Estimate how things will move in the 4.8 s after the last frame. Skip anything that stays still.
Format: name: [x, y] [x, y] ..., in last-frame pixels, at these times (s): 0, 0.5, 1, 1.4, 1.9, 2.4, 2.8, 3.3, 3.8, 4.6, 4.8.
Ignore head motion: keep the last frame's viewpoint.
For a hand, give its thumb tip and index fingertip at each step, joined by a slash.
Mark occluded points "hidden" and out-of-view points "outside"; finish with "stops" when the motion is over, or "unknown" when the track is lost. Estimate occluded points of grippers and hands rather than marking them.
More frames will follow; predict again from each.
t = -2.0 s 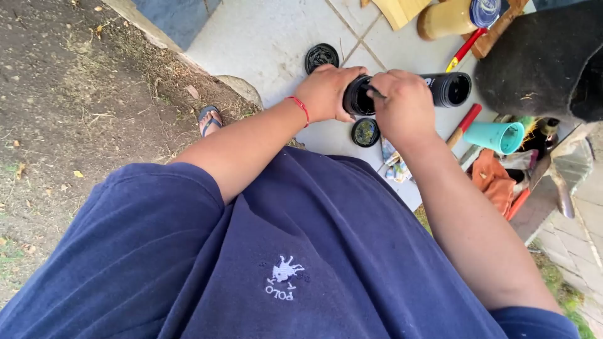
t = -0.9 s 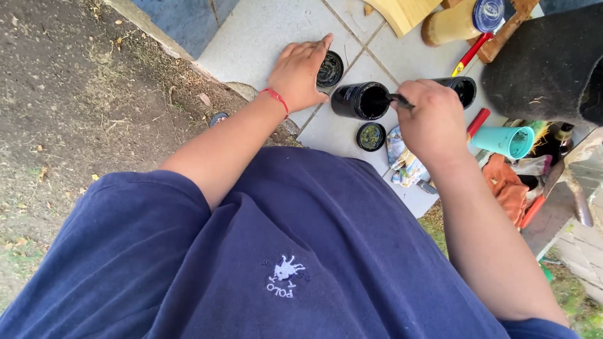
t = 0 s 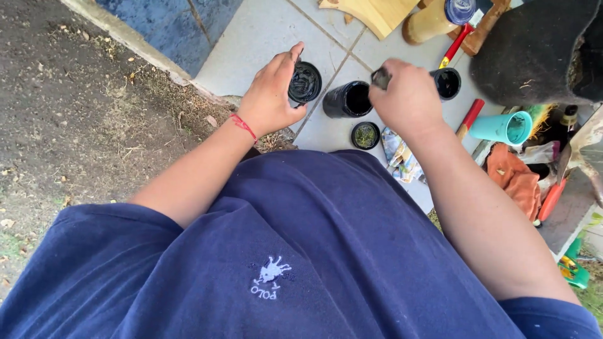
round black cap with dark paste: [303, 82] [310, 91] [326, 92] [352, 98] [373, 101] [385, 90] [395, 84] [410, 95] [428, 117] [441, 133] [443, 139]
long black plastic stick tool: [379, 80] [387, 79] [427, 115] [449, 135] [442, 151] [452, 161] [468, 160] [436, 161] [460, 171] [477, 191] [489, 187]
left hand: [306, 105]/[301, 43] [315, 114]/[311, 52] [334, 122]/[329, 46] [363, 133]/[363, 45] [391, 135]/[391, 46] [398, 126]/[401, 29] [414, 109]/[411, 17] [427, 133]/outside [421, 157]/[459, 22] [424, 180]/[504, 10] [425, 185]/[511, 28]
right hand: [380, 89]/[390, 94] [388, 92]/[392, 97] [455, 119]/[452, 124] [483, 149]/[489, 149] [470, 166]/[473, 159] [466, 181]/[477, 176] [476, 184]/[484, 186] [445, 189]/[456, 184] [467, 200]/[484, 194] [498, 210]/[503, 210] [508, 207]/[515, 207]

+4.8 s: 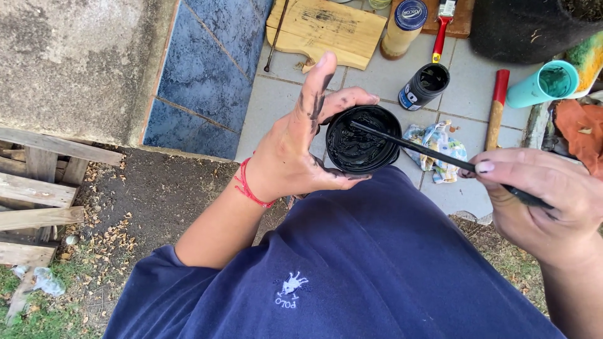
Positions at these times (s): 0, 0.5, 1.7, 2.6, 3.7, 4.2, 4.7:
round black cap with dark paste: [364, 138] [367, 140] [376, 152] [370, 116] [371, 116] [364, 104] [366, 104]
long black plastic stick tool: [449, 160] [453, 178] [476, 172] [463, 173] [468, 164] [458, 167] [474, 157]
left hand: [370, 179]/[329, 59] [373, 182]/[331, 64] [361, 192]/[398, 64] [390, 148]/[356, 68] [375, 153]/[353, 63] [379, 138]/[345, 65] [385, 133]/[352, 68]
right hand: [479, 173]/[483, 171] [486, 192]/[485, 185] [516, 188]/[501, 175] [491, 200]/[493, 191] [500, 182]/[507, 175] [491, 187]/[494, 184] [511, 183]/[516, 178]

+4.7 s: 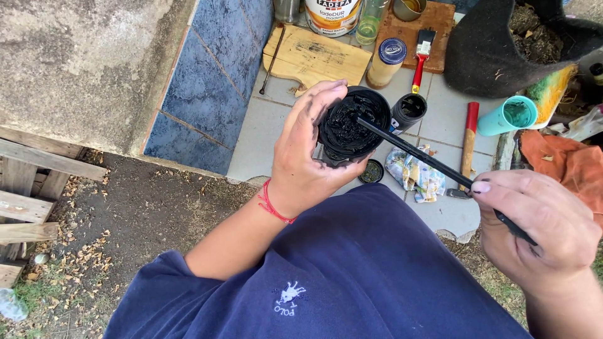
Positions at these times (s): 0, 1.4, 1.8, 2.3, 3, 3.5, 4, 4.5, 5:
round black cap with dark paste: [354, 122] [337, 106] [338, 105] [343, 112] [303, 146] [294, 151] [283, 155] [284, 157] [292, 159]
long black plastic stick tool: [447, 171] [426, 175] [410, 170] [427, 167] [366, 155] [342, 135] [345, 131] [349, 129] [350, 142]
left hand: [371, 149]/[343, 92] [359, 116]/[273, 92] [362, 122]/[305, 63] [374, 131]/[317, 60] [318, 159]/[290, 123] [310, 164]/[281, 128] [299, 167]/[269, 133] [300, 169]/[271, 134] [307, 173]/[280, 136]
right hand: [478, 193]/[482, 189] [444, 194]/[456, 196] [427, 199]/[439, 199] [456, 197]/[467, 195] [381, 163]/[379, 158] [350, 130]/[348, 135] [357, 119]/[359, 124] [355, 119]/[353, 123] [359, 141]/[355, 142]

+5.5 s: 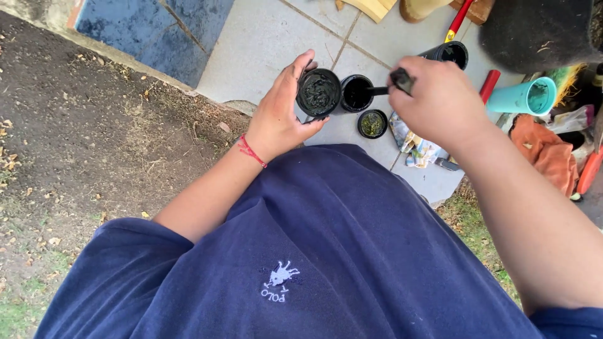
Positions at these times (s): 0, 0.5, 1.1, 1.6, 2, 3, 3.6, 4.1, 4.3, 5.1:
round black cap with dark paste: [318, 93] [358, 105] [398, 118] [402, 118] [413, 121] [427, 122] [432, 154] [443, 159] [463, 149] [470, 162]
long black plastic stick tool: [388, 89] [443, 157] [458, 180] [481, 176] [469, 179] [488, 177] [492, 200] [490, 176] [486, 175] [485, 187]
left hand: [327, 120]/[311, 54] [363, 144]/[341, 40] [386, 159]/[400, 54] [390, 157]/[402, 51] [398, 163]/[412, 46] [404, 162]/[428, 44] [388, 188]/[467, 48] [408, 196]/[512, 50] [434, 197]/[491, 28] [433, 187]/[496, 107]
right hand: [401, 91]/[399, 97] [460, 188]/[464, 179] [478, 209]/[479, 201] [499, 210]/[502, 200] [484, 213]/[489, 204] [503, 209]/[508, 206] [514, 223]/[512, 224] [519, 201]/[518, 191] [506, 208]/[509, 195] [510, 215]/[506, 205]

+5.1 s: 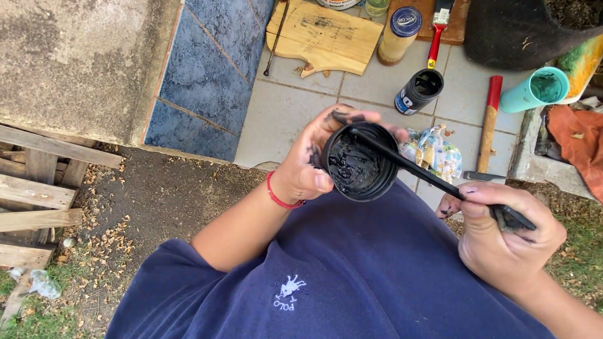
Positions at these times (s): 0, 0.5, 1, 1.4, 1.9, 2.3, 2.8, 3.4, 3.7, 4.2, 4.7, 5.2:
round black cap with dark paste: [361, 161] [363, 164] [360, 156] [366, 177] [361, 154] [359, 144] [358, 141] [369, 163] [375, 166] [371, 161] [367, 158] [365, 148]
long black plastic stick tool: [439, 182] [466, 187] [466, 187] [445, 198] [461, 207] [456, 181] [459, 171] [462, 172] [459, 173] [464, 186] [478, 180] [484, 168]
left hand: [331, 183]/[373, 120] [332, 132]/[405, 149] [331, 123]/[406, 144] [360, 131]/[401, 191] [351, 108]/[399, 166] [336, 112]/[398, 136] [331, 109]/[392, 124] [358, 120]/[402, 158] [373, 124]/[404, 171] [365, 118]/[405, 174] [357, 114]/[406, 165] [348, 106]/[402, 141]
right hand: [466, 202]/[468, 195] [503, 212]/[501, 201] [493, 216]/[496, 206] [495, 231]/[476, 215] [503, 250]/[491, 233] [499, 194]/[494, 183] [503, 183]/[502, 180] [502, 184]/[497, 174] [491, 177]/[483, 169] [496, 204]/[487, 192] [514, 202]/[500, 191] [548, 184]/[536, 174]

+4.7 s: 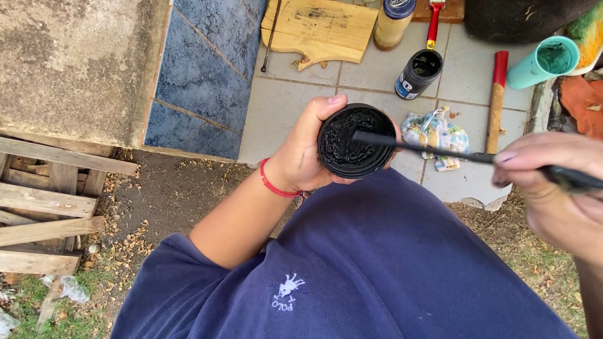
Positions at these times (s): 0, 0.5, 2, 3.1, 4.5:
round black cap with dark paste: [356, 141] [355, 132] [337, 122] [333, 129] [327, 144]
long black plastic stick tool: [476, 157] [483, 145] [406, 150] [423, 172] [416, 171]
left hand: [342, 98]/[396, 146] [335, 91]/[392, 123] [323, 165]/[324, 181] [332, 158]/[297, 180] [330, 192]/[259, 168]
right hand: [515, 177]/[500, 167] [552, 156]/[539, 147] [447, 167]/[446, 158] [468, 177]/[455, 176] [457, 170]/[447, 171]

